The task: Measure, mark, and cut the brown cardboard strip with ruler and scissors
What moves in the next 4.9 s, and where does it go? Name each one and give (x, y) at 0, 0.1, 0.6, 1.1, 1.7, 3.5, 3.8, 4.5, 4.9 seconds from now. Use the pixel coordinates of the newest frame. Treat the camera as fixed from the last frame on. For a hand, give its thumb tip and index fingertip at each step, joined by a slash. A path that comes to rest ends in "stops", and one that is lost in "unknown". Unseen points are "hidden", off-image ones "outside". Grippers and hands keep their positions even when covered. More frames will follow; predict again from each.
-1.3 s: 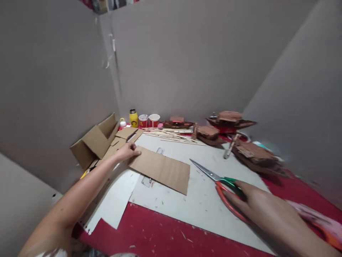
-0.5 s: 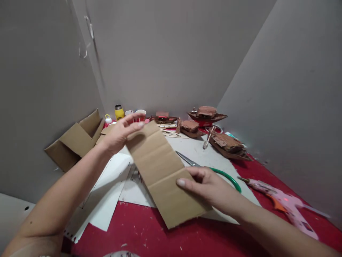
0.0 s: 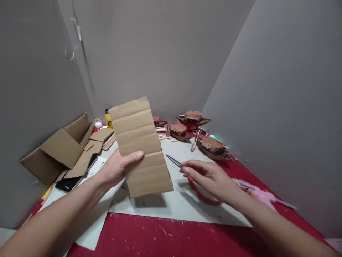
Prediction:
brown cardboard strip: (140, 146) (136, 148) (133, 155) (137, 159) (145, 158) (140, 149) (136, 150) (140, 153) (134, 149)
scissors with orange and green handles: (187, 173) (187, 173) (185, 175) (190, 160) (153, 141) hidden (169, 155) (170, 157) (178, 154)
left hand: (145, 154)/(146, 142) (140, 153)/(141, 140) (129, 148)/(136, 144) (135, 154)/(141, 148) (140, 158)/(147, 154) (139, 160)/(142, 154) (139, 159)/(140, 158) (144, 165)/(146, 162) (139, 158)/(138, 152)
right hand: (183, 169)/(179, 172) (195, 173)/(192, 170) (212, 188)/(204, 182) (187, 170)/(191, 177) (158, 165)/(165, 165) unknown

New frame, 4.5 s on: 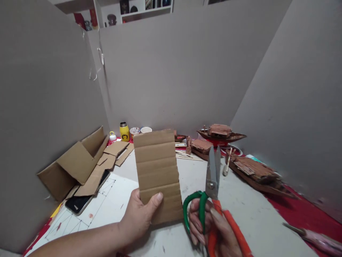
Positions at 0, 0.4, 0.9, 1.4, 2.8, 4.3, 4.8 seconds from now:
brown cardboard strip: (158, 176) (151, 169) (155, 174) (138, 158) (128, 148) (134, 156) (172, 196)
scissors with orange and green handles: (212, 200) (214, 198) (215, 209) (201, 203) (192, 215) (194, 215) (224, 194)
left hand: (164, 193)/(166, 187) (157, 183)/(155, 173) (167, 194)/(160, 180) (152, 177)/(145, 163) (142, 170)/(133, 149) (147, 175)/(142, 155) (187, 232)/(189, 205)
right hand: (206, 205)/(189, 208) (200, 205)/(193, 201) (191, 218)/(193, 208) (188, 210)/(188, 209) (184, 229)/(197, 236) (189, 228)/(202, 238) (202, 201)/(197, 198)

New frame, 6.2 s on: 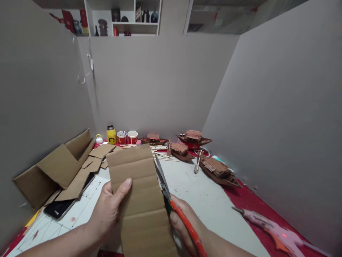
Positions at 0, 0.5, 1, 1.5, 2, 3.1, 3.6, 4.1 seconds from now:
brown cardboard strip: (140, 200) (145, 203) (147, 204) (147, 204) (146, 202) (147, 200) (147, 200) (138, 194)
scissors with orange and green handles: (170, 201) (170, 200) (173, 203) (173, 204) (171, 200) hidden hidden (170, 180)
left hand: (133, 180)/(138, 177) (137, 183)/(141, 179) (139, 185)/(145, 184) (138, 183)/(143, 177) (141, 186)/(142, 174) (143, 194)/(146, 180) (141, 192)/(143, 177) (132, 172)/(136, 167)
right hand: (170, 213)/(159, 214) (166, 209)/(163, 215) (168, 208)/(153, 211) (168, 208)/(148, 206) (168, 203)/(146, 201) unknown

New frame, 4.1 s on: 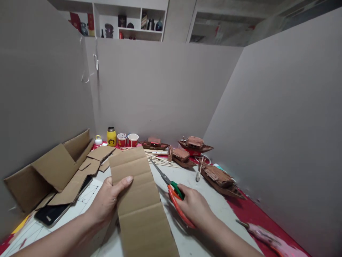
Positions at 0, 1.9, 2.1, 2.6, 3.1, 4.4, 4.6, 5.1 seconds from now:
brown cardboard strip: (139, 201) (146, 204) (146, 206) (148, 207) (147, 208) (146, 207) stops
scissors with orange and green handles: (171, 187) (178, 207) (176, 207) (176, 208) (175, 207) (175, 208) (174, 207) (170, 202)
left hand: (133, 177)/(137, 172) (135, 184)/(139, 176) (137, 185)/(140, 178) (137, 185)/(139, 177) (136, 187)/(140, 179) (138, 187)/(140, 180) (137, 187)/(140, 180) (136, 184)/(140, 179)
right hand: (169, 192)/(176, 198) (173, 215)/(172, 229) (171, 220)/(170, 227) (168, 213)/(162, 219) (168, 220)/(163, 221) (169, 220)/(160, 220) (168, 223)/(161, 219) (167, 208)/(161, 212)

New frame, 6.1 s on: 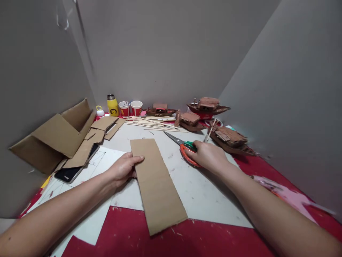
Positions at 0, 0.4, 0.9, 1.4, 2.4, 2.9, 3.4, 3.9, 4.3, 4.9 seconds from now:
brown cardboard strip: (156, 181) (160, 175) (184, 170) (176, 181) (175, 178) (168, 194) (168, 192) (168, 199) (180, 186) (149, 154)
scissors with orange and green handles: (183, 145) (183, 145) (196, 149) stops
left hand: (147, 157)/(148, 156) (148, 156)/(150, 154) (145, 157)/(139, 157) (137, 166)/(139, 156) (154, 155)/(152, 155) (140, 145)/(136, 146) (145, 144)/(141, 152) (142, 143)/(139, 145) (134, 139)/(125, 133) (143, 155)/(142, 137)
right hand: (185, 148)/(193, 150) (182, 147)/(183, 147) (188, 152)/(188, 160) (178, 163)/(178, 147) (194, 173)/(186, 143) (183, 188)/(170, 164) (178, 183)/(167, 163) (177, 211)/(161, 202) (194, 191)/(175, 178) (173, 180)/(155, 163)

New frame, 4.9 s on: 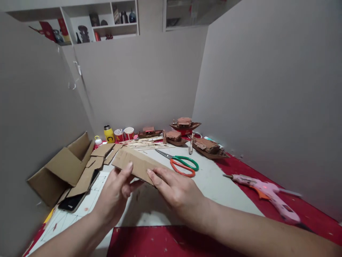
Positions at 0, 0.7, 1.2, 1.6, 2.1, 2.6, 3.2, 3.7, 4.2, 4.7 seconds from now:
brown cardboard strip: (140, 166) (147, 209) (146, 218) (140, 225) (140, 227) (132, 226) (136, 227) (151, 205) (174, 213) (151, 213)
left hand: (134, 164)/(135, 155) (142, 178)/(147, 171) (142, 175)/(142, 166) (144, 183)/(145, 182) (145, 185)/(145, 188) (141, 180)/(123, 196) (140, 179)/(136, 187) (120, 151)/(132, 156) (135, 169)/(137, 182) (125, 159)/(134, 166)
right hand: (161, 184)/(146, 173) (156, 162)/(156, 161) (153, 165)/(157, 173) (148, 173)/(150, 181) (147, 180)/(153, 185) (142, 185)/(150, 189) (141, 175)/(151, 192) (143, 174)/(143, 179) (148, 196)/(142, 209) (153, 184)/(145, 185)

